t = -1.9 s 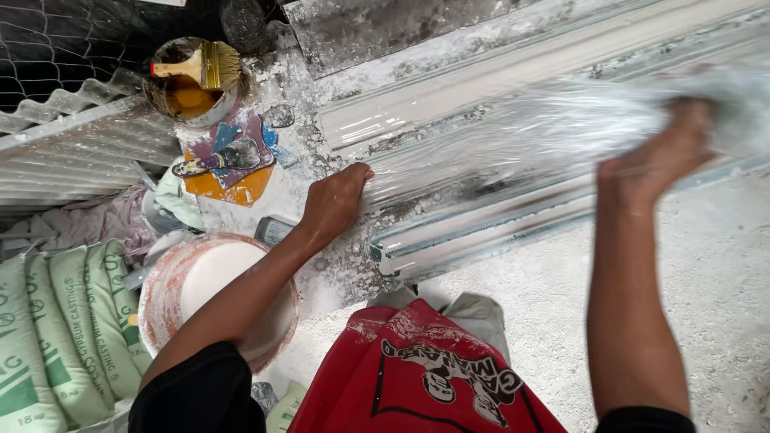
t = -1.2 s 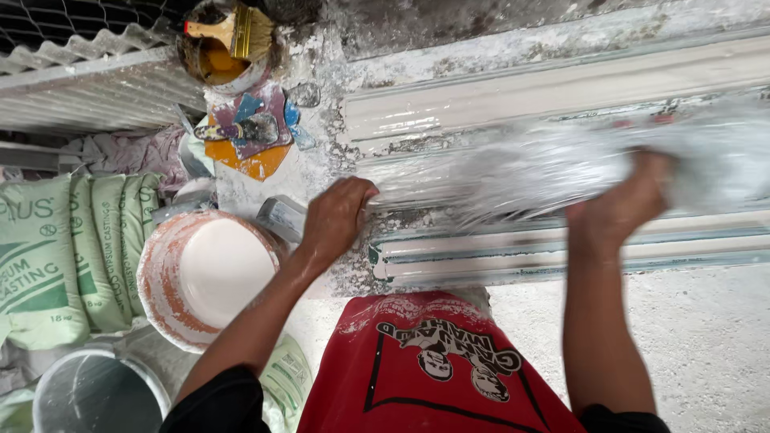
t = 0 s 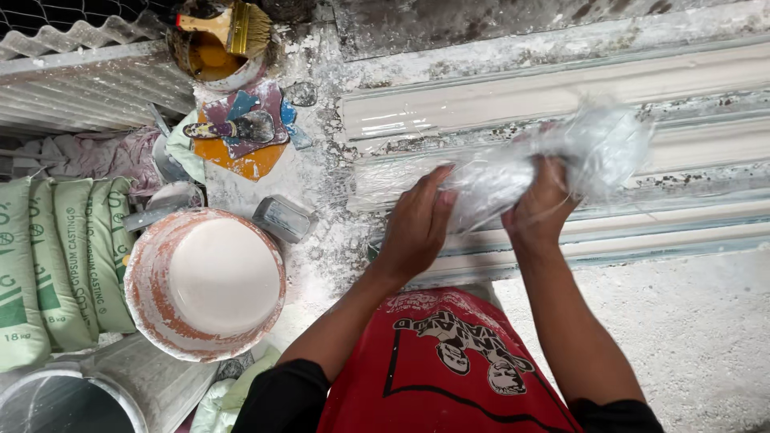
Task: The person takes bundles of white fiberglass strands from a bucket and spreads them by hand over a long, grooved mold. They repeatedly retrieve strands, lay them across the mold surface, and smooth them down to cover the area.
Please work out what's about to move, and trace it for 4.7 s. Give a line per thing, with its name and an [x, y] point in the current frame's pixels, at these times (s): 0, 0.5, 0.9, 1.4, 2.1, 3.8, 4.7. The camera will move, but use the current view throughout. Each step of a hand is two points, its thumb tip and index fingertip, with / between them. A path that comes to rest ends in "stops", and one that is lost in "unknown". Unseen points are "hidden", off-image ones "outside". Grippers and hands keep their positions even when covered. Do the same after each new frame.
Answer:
bundle of white fiberglass strands: [553, 156] [682, 130] outside [646, 144] [705, 116] outside outside
left hand: [436, 196]/[439, 178] [444, 182]/[428, 155] [468, 176]/[470, 175] [549, 177]/[540, 167] [520, 173]/[516, 175] [637, 174]/[627, 151] [717, 160]/[731, 155]
right hand: [552, 147]/[554, 131] [674, 124]/[668, 105] [764, 63]/[762, 66] [601, 157]/[634, 131] [701, 107]/[708, 91] outside outside

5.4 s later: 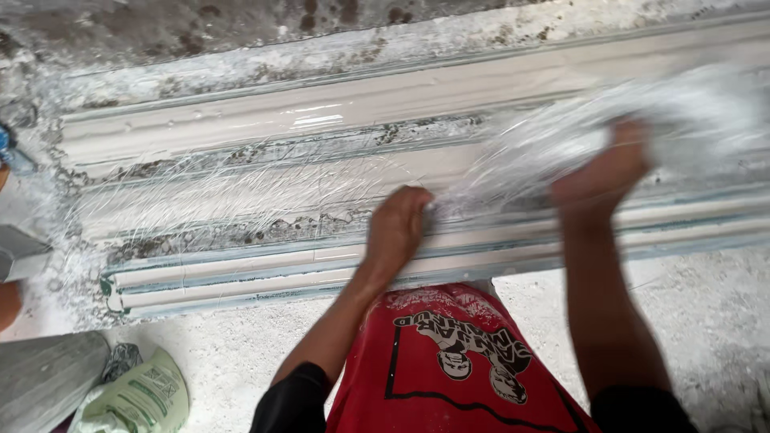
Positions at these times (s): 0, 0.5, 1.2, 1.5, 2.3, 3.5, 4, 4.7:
bundle of white fiberglass strands: [626, 126] [591, 170] [671, 134] outside outside outside outside outside
left hand: [426, 200]/[431, 199] [462, 205]/[462, 188] [537, 195]/[541, 197] [547, 170]/[525, 152] [638, 185]/[614, 197] [702, 160]/[691, 160] [732, 155]/[725, 157] [730, 154]/[703, 136]
right hand: [635, 138]/[629, 117] [633, 170]/[611, 160] [687, 147]/[675, 132] outside outside outside outside outside

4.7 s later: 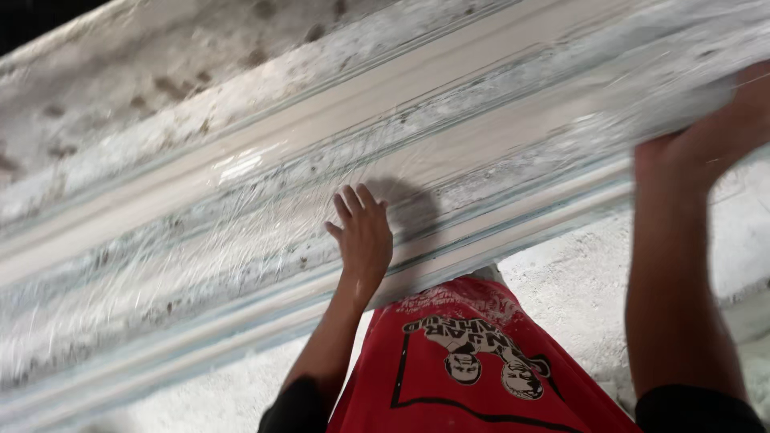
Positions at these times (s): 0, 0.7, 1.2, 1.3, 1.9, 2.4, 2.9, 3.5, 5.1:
bundle of white fiberglass strands: [686, 108] [536, 217] [501, 225] [504, 215] [722, 71] outside outside [698, 43] outside
left hand: [381, 203]/[358, 188] [491, 273]/[518, 211] [500, 247]/[481, 191] [481, 238]/[467, 200] [412, 202]/[388, 188] [456, 182]/[450, 186] [508, 178]/[514, 177] [547, 174]/[553, 178] [712, 111]/[711, 96]
right hand: [701, 99]/[677, 77] [541, 241]/[549, 220] [504, 226]/[516, 196] [504, 227]/[519, 198] [682, 86]/[678, 79] [717, 53]/[747, 15] [737, 14]/[704, 10] [694, 43]/[664, 41] outside

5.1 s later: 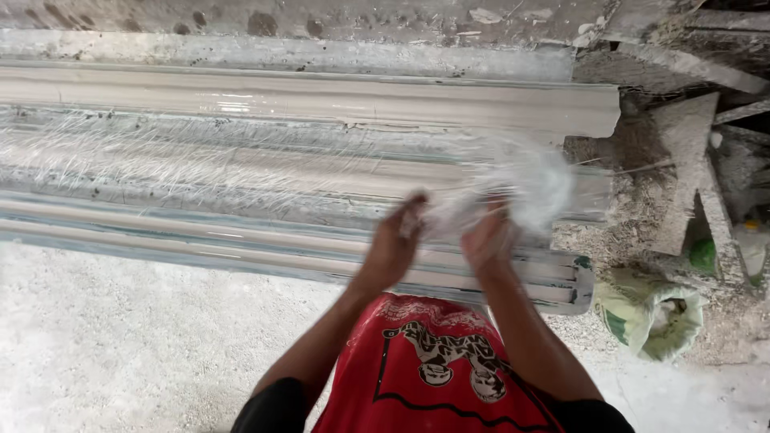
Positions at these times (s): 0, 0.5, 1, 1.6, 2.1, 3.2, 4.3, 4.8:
bundle of white fiberglass strands: [505, 186] [572, 189] [640, 187] [635, 202] [732, 208] [737, 247] [688, 217] outside
left hand: [409, 220]/[411, 207] [435, 214]/[432, 203] [449, 215]/[445, 201] [493, 226]/[493, 216] [503, 213]/[494, 192] [621, 233]/[623, 215] [600, 230]/[593, 222] [549, 200]/[538, 175]
right hand: [542, 186]/[526, 179] [603, 172]/[591, 170] [601, 187]/[603, 180] [652, 206]/[646, 196] [702, 202]/[701, 196] [725, 238]/[756, 236] [691, 228]/[682, 222] outside

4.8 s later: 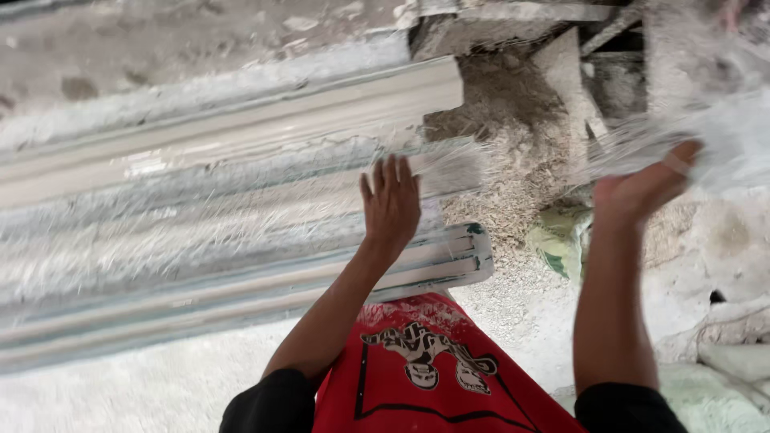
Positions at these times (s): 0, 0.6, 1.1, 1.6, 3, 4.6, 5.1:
bundle of white fiberglass strands: [704, 144] [475, 58] [162, 236] outside outside outside outside
left hand: [420, 179]/[403, 157] [199, 220]/[204, 217] outside outside outside outside outside
right hand: [695, 142]/[691, 120] [486, 59]/[477, 34] [144, 239]/[146, 219] outside outside outside outside

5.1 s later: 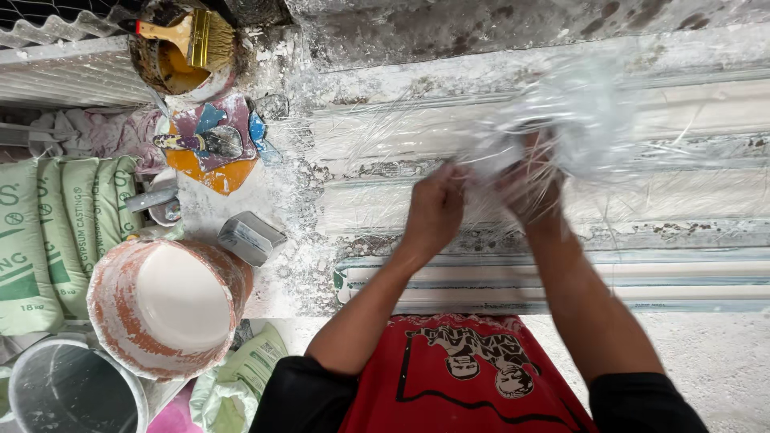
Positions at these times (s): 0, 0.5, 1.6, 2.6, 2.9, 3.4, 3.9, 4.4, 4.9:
bundle of white fiberglass strands: [553, 126] [615, 123] outside outside outside outside outside outside outside
left hand: [457, 181]/[469, 174] [489, 177]/[491, 158] [545, 131]/[527, 124] [649, 155]/[647, 157] [621, 129]/[592, 112] [642, 122]/[613, 123] [738, 122]/[722, 128] outside outside
right hand: [515, 147]/[518, 112] [571, 123]/[613, 88] outside outside outside outside outside outside outside

